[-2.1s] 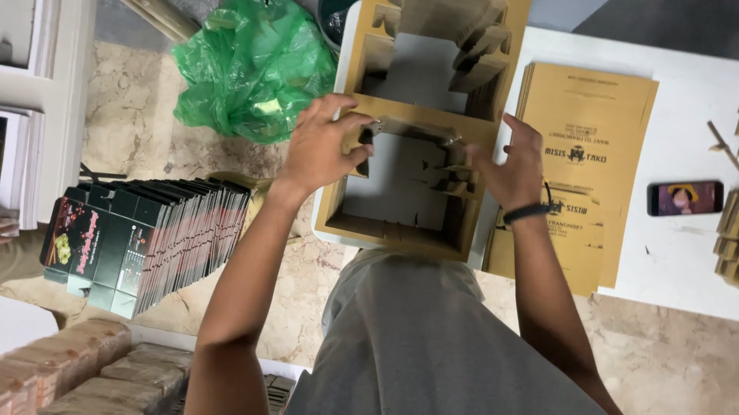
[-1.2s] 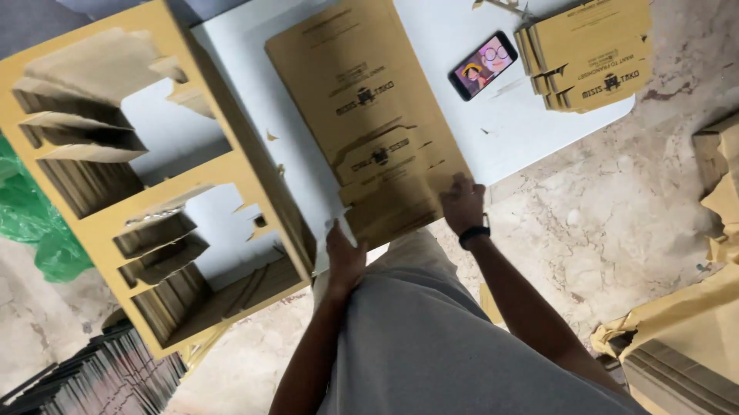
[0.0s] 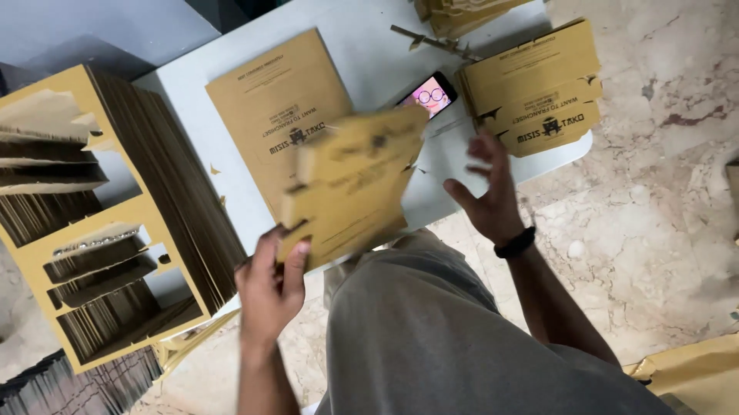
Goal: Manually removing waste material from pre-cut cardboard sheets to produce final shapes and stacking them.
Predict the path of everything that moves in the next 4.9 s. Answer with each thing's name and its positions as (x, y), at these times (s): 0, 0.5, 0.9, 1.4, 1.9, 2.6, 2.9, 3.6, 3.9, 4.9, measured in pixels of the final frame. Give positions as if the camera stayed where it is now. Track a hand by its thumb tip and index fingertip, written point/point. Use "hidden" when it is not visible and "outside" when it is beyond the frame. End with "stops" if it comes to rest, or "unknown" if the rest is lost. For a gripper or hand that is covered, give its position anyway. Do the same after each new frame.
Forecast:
bunch of die-cut cardboard box blanks: (352, 184) (427, 177) (544, 87) (540, 87) (530, 95) stops
bunch of long printed cardboard sheets: (293, 141) (293, 141) (293, 141) (301, 157) (299, 160) (298, 162) (298, 162) (312, 152) (315, 153) (298, 160)
left hand: (302, 248)/(299, 231) (307, 174)/(288, 127) (308, 252)/(285, 242) (299, 265)/(290, 258) (291, 261)/(287, 258) (284, 263)/(285, 258) (277, 262)/(276, 254) outside outside/(138, 402) (289, 262)/(282, 260)
right hand: (441, 187)/(475, 135) (469, 202)/(471, 190) (559, 112)/(562, 109) (557, 143)/(561, 160) (429, 217)/(435, 216) (393, 218)/(402, 207) (402, 216)/(400, 203) (402, 215)/(405, 204) (402, 216)/(406, 205) (388, 215)/(397, 205)

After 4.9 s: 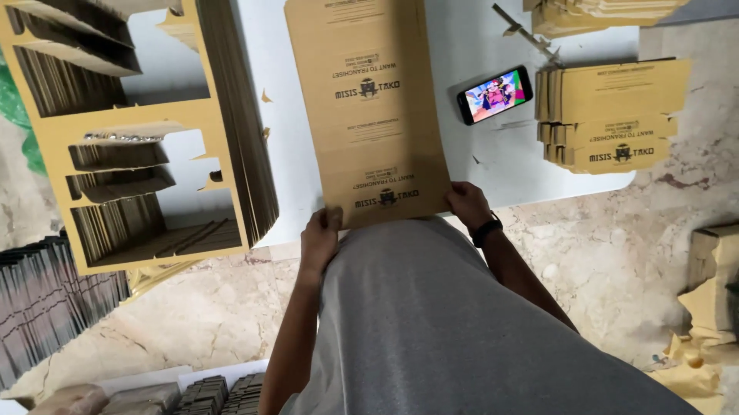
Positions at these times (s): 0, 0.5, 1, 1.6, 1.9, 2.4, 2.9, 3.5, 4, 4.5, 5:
left hand: (340, 213)/(326, 210) (341, 213)/(327, 209) (334, 212)/(324, 208) (340, 207)/(327, 202) (339, 212)/(326, 202) (337, 211)/(326, 201) (336, 210)/(330, 198) (339, 206)/(330, 199) (331, 209)/(328, 201) (334, 211)/(329, 200) (326, 194)/(322, 196)
right hand: (440, 192)/(446, 185) (440, 193)/(443, 187) (443, 193)/(449, 185) (447, 191)/(446, 176) (444, 190)/(447, 175) (446, 188)/(447, 174) (440, 184)/(443, 173) (435, 185)/(441, 174) (440, 185)/(448, 175) (433, 185)/(443, 174) (447, 174)/(455, 153)

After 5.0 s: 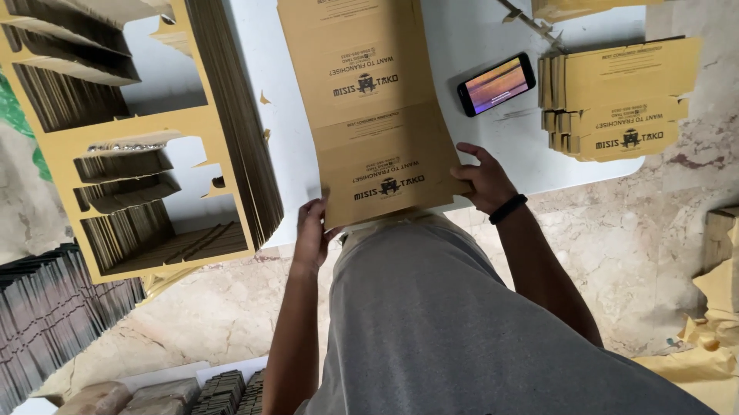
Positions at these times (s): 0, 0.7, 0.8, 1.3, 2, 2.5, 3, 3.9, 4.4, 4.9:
bunch of long printed cardboard sheets: (369, 110) (368, 96) (371, 93) (359, 74) (357, 78) (363, 73) (370, 111) (367, 115) stops
left hand: (328, 196)/(325, 198) (308, 147)/(316, 154) (290, 135)/(309, 146) (321, 102)/(309, 114) (308, 116)/(304, 127) (298, 120)/(296, 123) (339, 178)/(323, 165) (348, 236)/(325, 196) (340, 185)/(332, 190) (336, 191)/(332, 194)
right hand: (449, 171)/(457, 149) (446, 111)/(445, 100) (433, 118)/(437, 108) (415, 89)/(430, 91) (418, 92)/(426, 102) (432, 90)/(442, 77) (445, 160)/(442, 143) (439, 210)/(436, 184) (436, 192)/(435, 175) (332, 169)/(345, 181)

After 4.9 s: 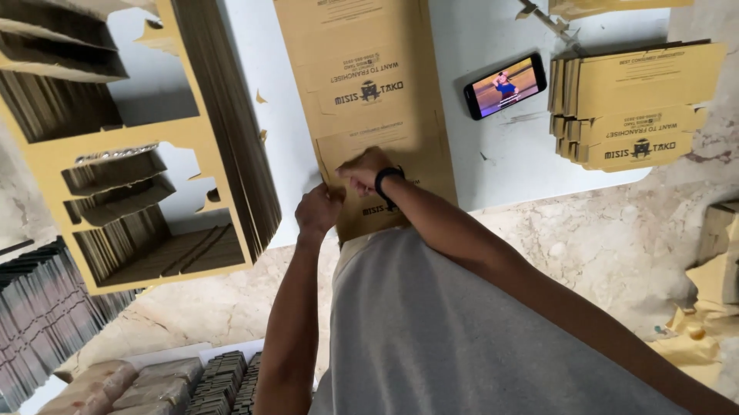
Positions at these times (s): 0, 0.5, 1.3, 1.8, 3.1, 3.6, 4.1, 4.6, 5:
left hand: (340, 192)/(335, 194) (345, 185)/(336, 195) (341, 180)/(333, 200) (344, 182)/(333, 200) (345, 185)/(343, 199) (365, 204)/(348, 201) (355, 196)/(348, 202) (338, 188)/(329, 195) (339, 182)/(331, 195)
right hand: (336, 174)/(350, 186) (335, 164)/(349, 178) (338, 189)/(360, 193) (346, 190)/(363, 196) (351, 182)/(367, 184) (364, 197)/(369, 198) (363, 195)/(369, 198) (371, 199)/(381, 198) (331, 159)/(348, 180)

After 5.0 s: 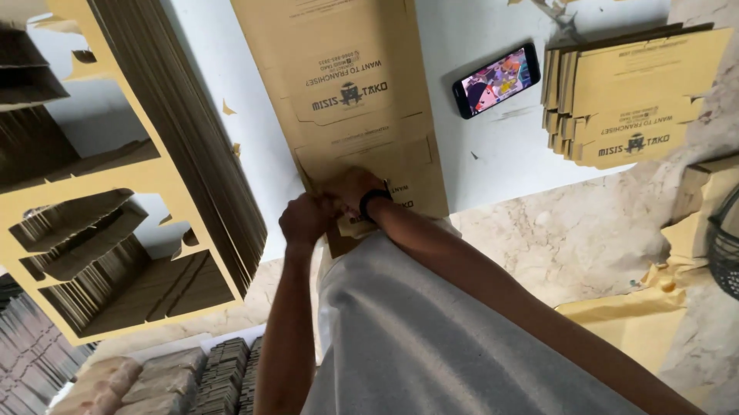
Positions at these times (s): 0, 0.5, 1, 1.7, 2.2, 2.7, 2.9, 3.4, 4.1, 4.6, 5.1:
left hand: (325, 202)/(318, 213) (331, 202)/(324, 220) (328, 196)/(323, 216) (330, 205)/(322, 219) (326, 195)/(314, 201) (327, 202)/(311, 195) (330, 200)/(319, 196) (325, 194)/(316, 191) (320, 192)/(314, 192) (321, 194)/(315, 199) (324, 198)/(318, 200)
right hand: (316, 187)/(335, 205) (334, 209)/(349, 216) (336, 202)/(347, 201) (342, 202)/(349, 207) (341, 202)/(348, 209) (334, 193)/(344, 211) (329, 182)/(347, 202) (331, 209)/(347, 217) (339, 191)/(348, 200) (336, 196)/(348, 210) (342, 193)/(347, 205)

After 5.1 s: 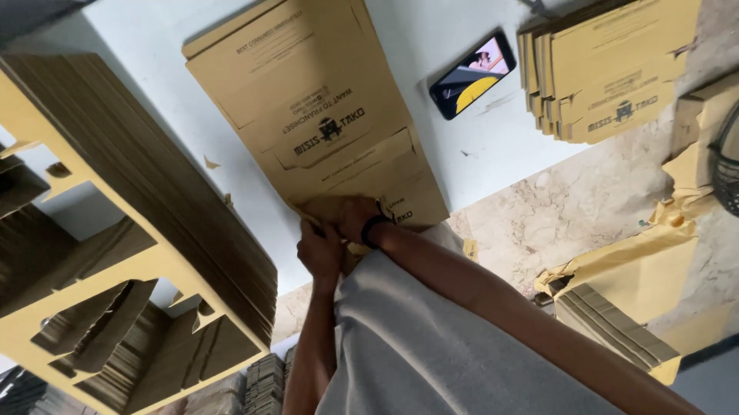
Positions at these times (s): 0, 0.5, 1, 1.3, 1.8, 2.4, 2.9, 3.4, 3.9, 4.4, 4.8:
left hand: (326, 224)/(320, 226) (325, 218)/(320, 223) (325, 218)/(321, 221) (321, 213)/(321, 225) (323, 218)/(329, 221) (329, 216)/(327, 224) (319, 216)/(324, 223) (322, 216)/(324, 220) (330, 223)/(331, 229) (344, 231)/(325, 223) (359, 255)/(326, 243)
right hand: (342, 216)/(350, 226) (337, 224)/(348, 229) (343, 219)/(350, 223) (340, 221)/(347, 224) (342, 226)/(350, 233) (345, 214)/(351, 223) (338, 224)/(346, 230) (338, 219)/(347, 223) (342, 211)/(346, 214) (345, 220)/(352, 227) (416, 200)/(426, 207)

